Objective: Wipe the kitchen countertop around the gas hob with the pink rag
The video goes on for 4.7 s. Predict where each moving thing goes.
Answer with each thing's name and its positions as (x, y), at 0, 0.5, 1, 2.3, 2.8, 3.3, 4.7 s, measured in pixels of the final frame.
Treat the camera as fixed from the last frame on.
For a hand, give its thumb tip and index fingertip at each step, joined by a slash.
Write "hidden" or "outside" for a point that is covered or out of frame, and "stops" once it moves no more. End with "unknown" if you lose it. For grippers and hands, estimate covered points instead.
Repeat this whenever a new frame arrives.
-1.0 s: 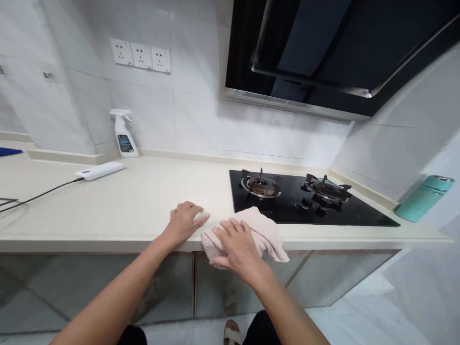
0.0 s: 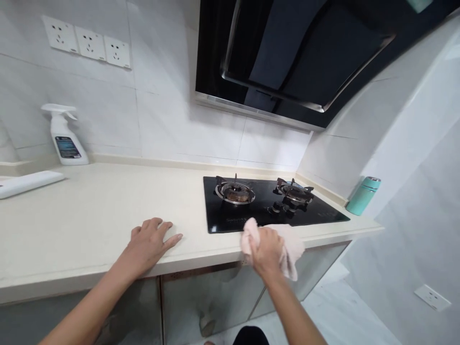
pink rag: (273, 245) (221, 216) (267, 214) hidden hidden hidden (249, 251)
right hand: (252, 236)/(256, 236) (204, 214)/(206, 200) (252, 209)/(255, 203) unknown

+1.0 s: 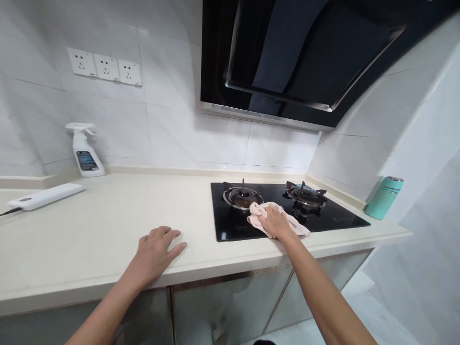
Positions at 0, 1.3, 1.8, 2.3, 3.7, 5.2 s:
pink rag: (277, 220) hidden hidden hidden (259, 260) (201, 267)
left hand: (181, 243)/(179, 236) (179, 238)/(176, 234) (182, 240)/(179, 234) (183, 243)/(181, 233) (179, 239)/(182, 240) (215, 284)/(216, 245)

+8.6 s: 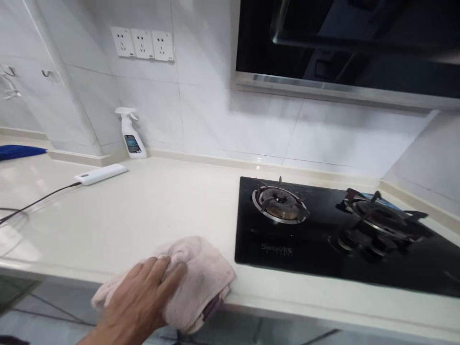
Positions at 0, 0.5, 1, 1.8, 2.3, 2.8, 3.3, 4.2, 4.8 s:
pink rag: (180, 283) (219, 282) (222, 298) (302, 252) (206, 259) (338, 288) (286, 290) (378, 306) (267, 293)
left hand: (159, 293)/(183, 267) (220, 301)/(232, 265) (205, 292)/(222, 264) (181, 246)/(181, 239) (174, 240)/(181, 232) (177, 250)/(183, 242) (177, 250)/(182, 245) (180, 250)/(182, 240) (183, 250)/(182, 243)

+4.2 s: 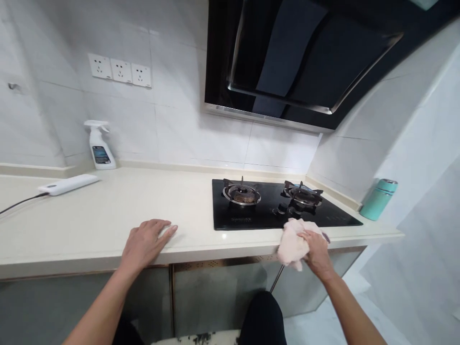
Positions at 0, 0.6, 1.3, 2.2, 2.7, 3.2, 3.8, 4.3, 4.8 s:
pink rag: (299, 242) (238, 249) (238, 229) (263, 238) (330, 231) (293, 242) (218, 264) (244, 241) (239, 237)
left hand: (174, 228)/(172, 227) (177, 226)/(173, 228) (170, 222)/(172, 224) (182, 223)/(181, 225) (188, 225)/(186, 226) (193, 225)/(188, 227) (190, 227)/(188, 229) (194, 227)/(194, 222) (243, 245)/(249, 226)
right hand: (295, 247)/(293, 236) (239, 258)/(228, 244) (259, 212)/(262, 207) (267, 234)/(268, 226) (335, 230)/(347, 228) (298, 237)/(318, 256) (226, 262)/(232, 247) (254, 237)/(262, 236) (252, 229)/(255, 237)

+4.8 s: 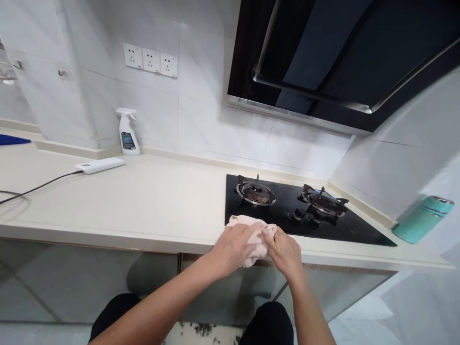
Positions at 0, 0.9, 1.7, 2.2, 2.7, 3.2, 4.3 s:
pink rag: (249, 238) (241, 250) (251, 244) (216, 265) (226, 274) (260, 246) (176, 241)
left hand: (253, 247)/(262, 228) (235, 219)/(240, 214) (253, 241)/(264, 223) (206, 250)/(215, 250) (236, 231)/(231, 227) (285, 266)/(285, 236) (195, 259)/(195, 236)
right hand: (264, 232)/(267, 241) (269, 235)/(271, 229) (268, 260)/(279, 243) (225, 293)/(223, 285) (264, 251)/(264, 245) (302, 227)/(300, 227) (308, 249)/(304, 249)

